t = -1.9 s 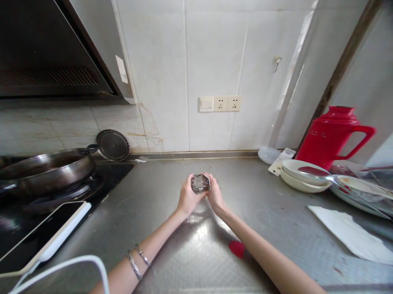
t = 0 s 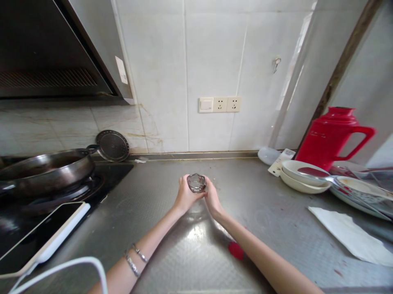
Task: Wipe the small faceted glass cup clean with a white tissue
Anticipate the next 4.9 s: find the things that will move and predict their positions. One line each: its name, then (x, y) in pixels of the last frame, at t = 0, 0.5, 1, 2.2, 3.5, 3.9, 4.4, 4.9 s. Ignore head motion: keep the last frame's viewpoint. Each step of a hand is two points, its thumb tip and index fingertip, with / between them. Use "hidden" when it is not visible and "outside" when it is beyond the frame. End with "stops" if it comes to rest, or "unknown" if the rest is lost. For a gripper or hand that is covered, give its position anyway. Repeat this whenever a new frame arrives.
small faceted glass cup: (196, 183) (205, 185) (203, 185) (204, 186) (206, 185) (205, 186) (196, 182) (203, 181)
left hand: (205, 193)/(192, 177) (208, 197)/(200, 176) (209, 196)/(198, 178) (210, 199)/(200, 177) (208, 196)/(201, 178) (211, 197)/(202, 178) (205, 191)/(190, 176) (205, 190)/(194, 174)
right hand: (205, 179)/(200, 177) (214, 171)/(205, 175) (212, 172)/(203, 175) (211, 172)/(203, 179) (214, 172)/(207, 178) (213, 171)/(203, 178) (205, 176)/(198, 175) unknown

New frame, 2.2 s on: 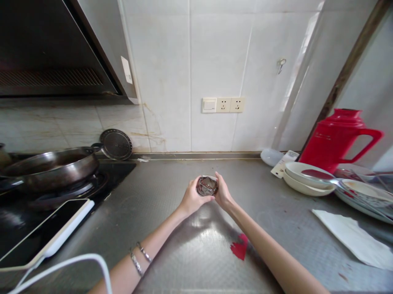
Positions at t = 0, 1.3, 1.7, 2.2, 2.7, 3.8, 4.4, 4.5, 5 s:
small faceted glass cup: (207, 186) (209, 185) (208, 186) (200, 182) (206, 181) (194, 179) (202, 180) stops
small white tissue: (212, 178) hidden hidden hidden hidden hidden (207, 171) stops
left hand: (213, 199)/(203, 177) (211, 196)/(204, 177) (214, 197)/(205, 178) (208, 191)/(194, 176) (208, 190)/(197, 174) (204, 187)/(188, 173) (209, 191)/(193, 170) (209, 193)/(194, 171) (210, 194)/(195, 175)

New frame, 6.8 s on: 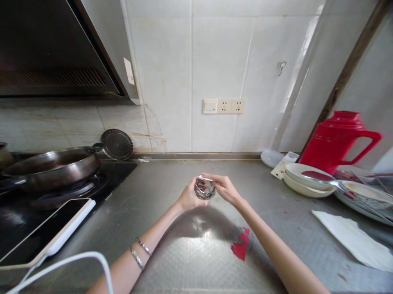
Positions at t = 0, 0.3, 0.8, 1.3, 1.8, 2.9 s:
small faceted glass cup: (204, 189) (200, 185) (195, 181) (198, 181) (201, 186) (201, 185)
small white tissue: (205, 178) (204, 179) (197, 185) (196, 189) (197, 188) (199, 193)
left hand: (210, 203)/(205, 180) (208, 197)/(201, 178) (204, 192)/(193, 174) (206, 194)/(196, 175) (210, 202)/(203, 179) (210, 201)/(199, 179)
right hand: (212, 182)/(201, 177) (211, 181)/(200, 178) (209, 193)/(194, 182) (208, 197)/(192, 189) (208, 194)/(192, 187) (212, 201)/(195, 191)

